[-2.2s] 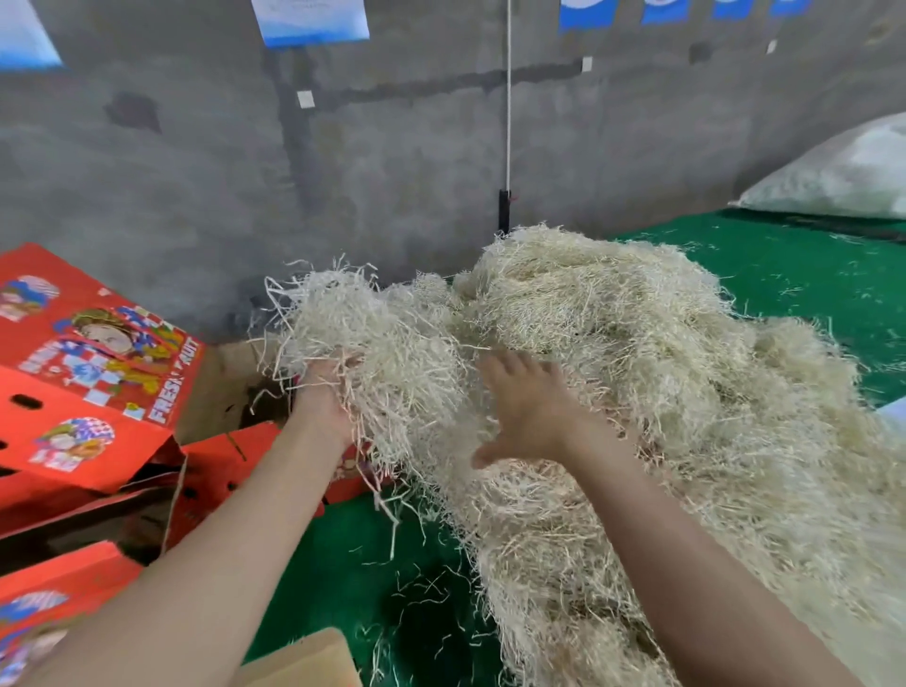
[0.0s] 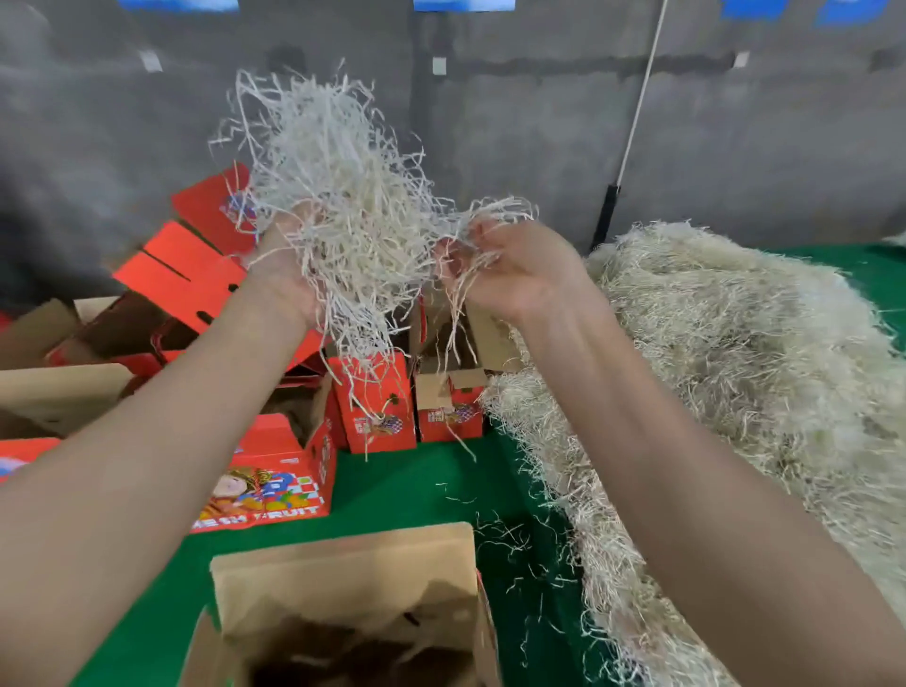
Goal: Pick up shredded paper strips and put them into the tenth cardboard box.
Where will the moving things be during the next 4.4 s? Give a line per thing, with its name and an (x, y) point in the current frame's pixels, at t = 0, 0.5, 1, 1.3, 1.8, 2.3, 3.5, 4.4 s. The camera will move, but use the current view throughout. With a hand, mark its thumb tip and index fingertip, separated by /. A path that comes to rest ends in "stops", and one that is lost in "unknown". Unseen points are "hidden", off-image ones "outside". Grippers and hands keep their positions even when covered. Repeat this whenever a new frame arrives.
bunch of shredded paper strips: (344, 212) (324, 470) (333, 660) (323, 674) outside outside (340, 680) (347, 672)
right hand: (472, 247)/(478, 225) (388, 536)/(386, 494) (367, 657)/(352, 603) (337, 668)/(347, 621) outside/(383, 635) outside (413, 661)/(407, 657) (408, 656)/(404, 625)

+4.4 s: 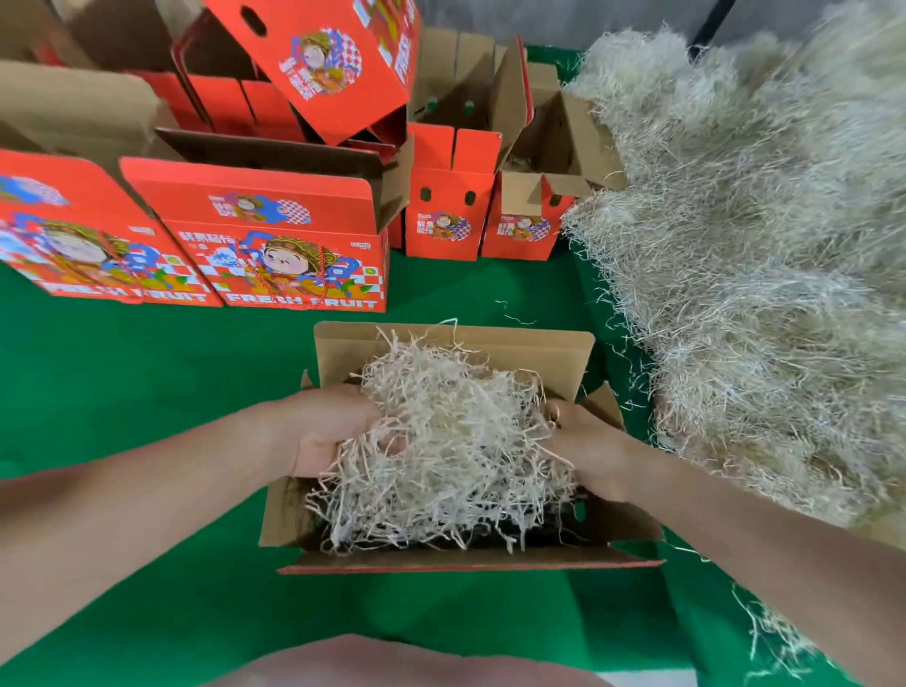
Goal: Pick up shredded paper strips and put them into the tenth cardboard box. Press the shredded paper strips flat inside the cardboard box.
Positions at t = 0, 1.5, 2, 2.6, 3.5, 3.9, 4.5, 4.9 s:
bunch of shredded paper strips: (450, 446) (454, 493) (448, 483) (447, 480) (436, 491) (434, 492) (450, 488) (444, 493)
left hand: (393, 420)/(393, 420) (410, 467)/(398, 463) (391, 469)/(387, 439) (393, 520)/(398, 513) (361, 523)/(363, 513) (392, 473)/(406, 454) (418, 491)/(426, 484) (363, 495)/(405, 485)
right hand: (515, 443)/(509, 418) (511, 466)/(505, 464) (511, 465)/(501, 456) (470, 499)/(455, 489) (510, 495)/(484, 476) (462, 480)/(439, 468) (510, 469)/(497, 469) (507, 500)/(493, 488)

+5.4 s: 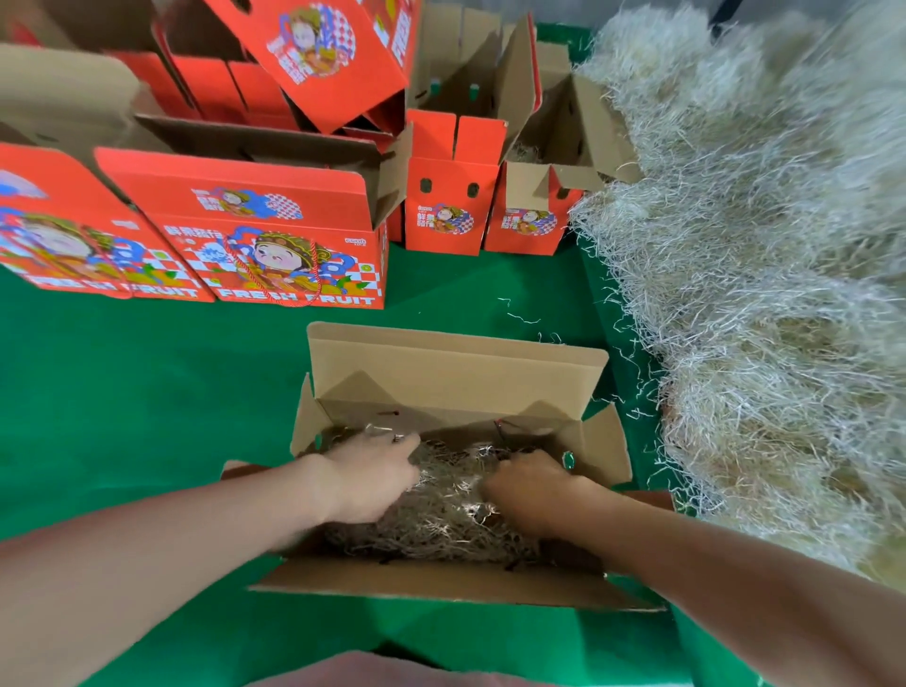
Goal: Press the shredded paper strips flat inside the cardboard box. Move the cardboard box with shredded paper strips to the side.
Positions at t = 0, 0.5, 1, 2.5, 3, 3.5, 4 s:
bunch of shredded paper strips: (442, 503) (435, 506) (468, 447) (465, 377) (506, 330) (503, 266) (460, 239)
red cardboard fruit box: (453, 482) (445, 479) (477, 425) (474, 371) (521, 309) (543, 252) (499, 231)
left hand: (381, 481)/(397, 476) (289, 413)/(335, 408) (390, 374)/(389, 377) (427, 415)/(412, 368) (459, 201)/(447, 116) (392, 174)/(423, 114) (385, 182)/(409, 158)
right hand: (509, 491)/(492, 490) (489, 353)/(486, 331) (562, 318)/(553, 301) (475, 472)/(478, 427) (549, 372)/(529, 352) (569, 314)/(557, 301) (501, 280)/(504, 240)

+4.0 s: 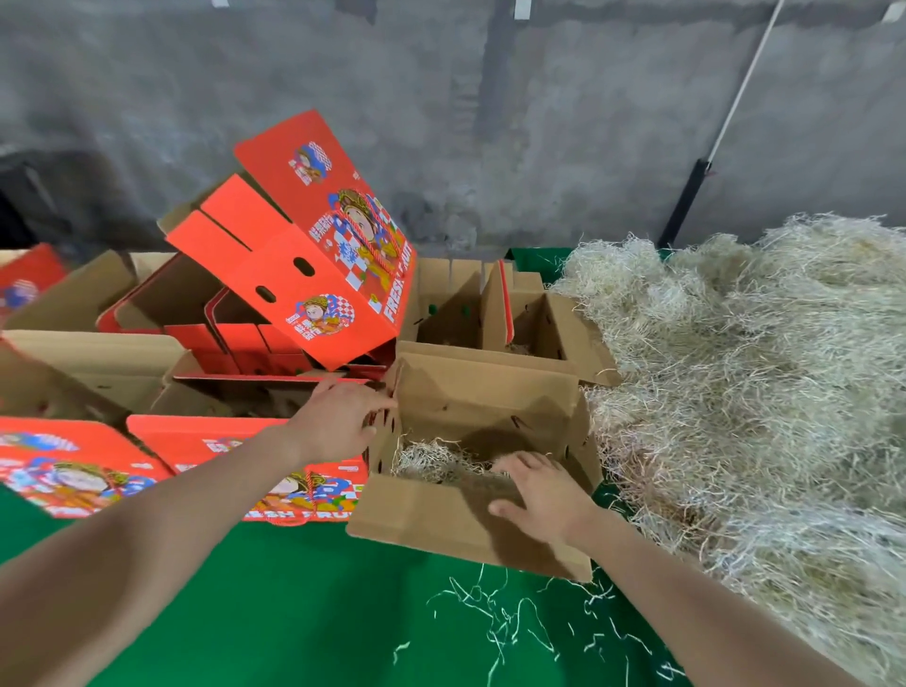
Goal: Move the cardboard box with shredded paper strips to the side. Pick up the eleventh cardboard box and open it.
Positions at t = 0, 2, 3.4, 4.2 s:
left hand: (373, 421)/(396, 396) outside outside outside/(212, 654)
right hand: (488, 509)/(490, 462) outside (29, 588)/(7, 612) (431, 650)/(451, 633)

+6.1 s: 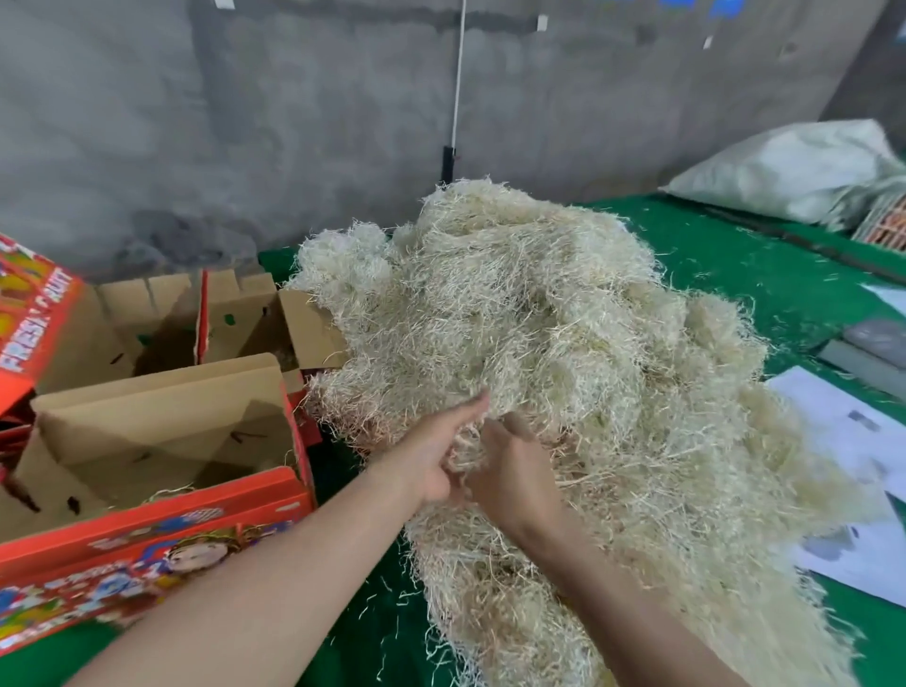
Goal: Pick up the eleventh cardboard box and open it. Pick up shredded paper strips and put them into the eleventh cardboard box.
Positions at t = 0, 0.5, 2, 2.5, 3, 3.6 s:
bunch of shredded paper strips: (474, 432) (482, 437) hidden hidden (380, 460) (373, 453)
left hand: (502, 388)/(489, 420) (467, 422)/(464, 429) unknown
right hand: (483, 467)/(472, 451) (533, 410)/(516, 358) (467, 417)/(451, 374) (474, 398)/(447, 347) (515, 429)/(495, 403) (520, 421)/(535, 396)

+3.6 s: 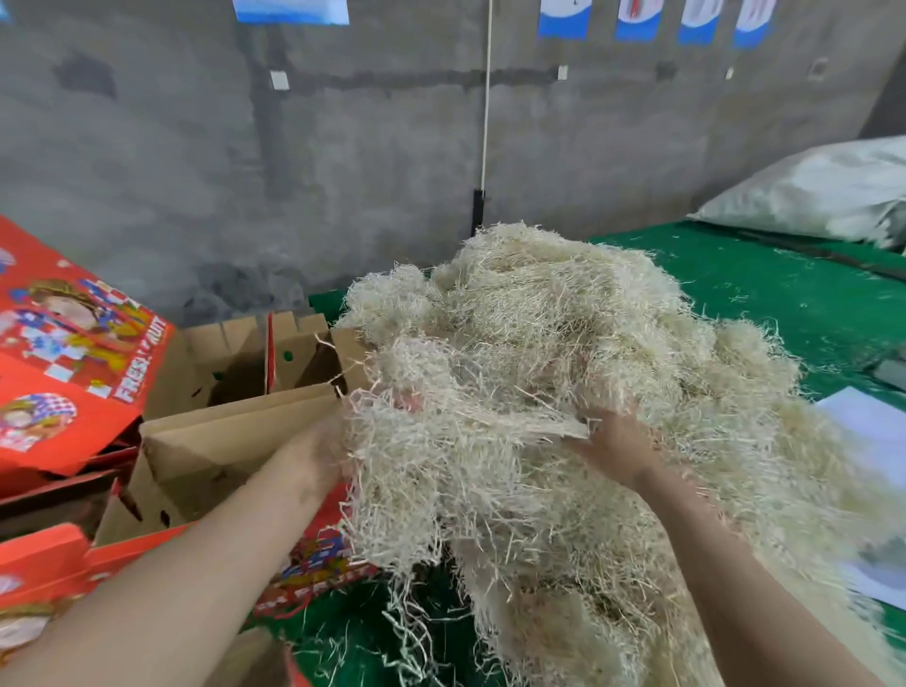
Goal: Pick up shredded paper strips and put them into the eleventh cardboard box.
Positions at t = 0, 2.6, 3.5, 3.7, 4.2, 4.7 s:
bunch of shredded paper strips: (432, 453) (447, 430) (179, 217) (5, 318) outside outside
left hand: (441, 407)/(384, 441) (436, 446)/(442, 423) (208, 217)/(196, 190) (38, 306)/(4, 278) outside outside
right hand: (557, 439)/(570, 416) (484, 432)/(489, 376) (320, 516)/(316, 535) (277, 453)/(244, 466) outside outside

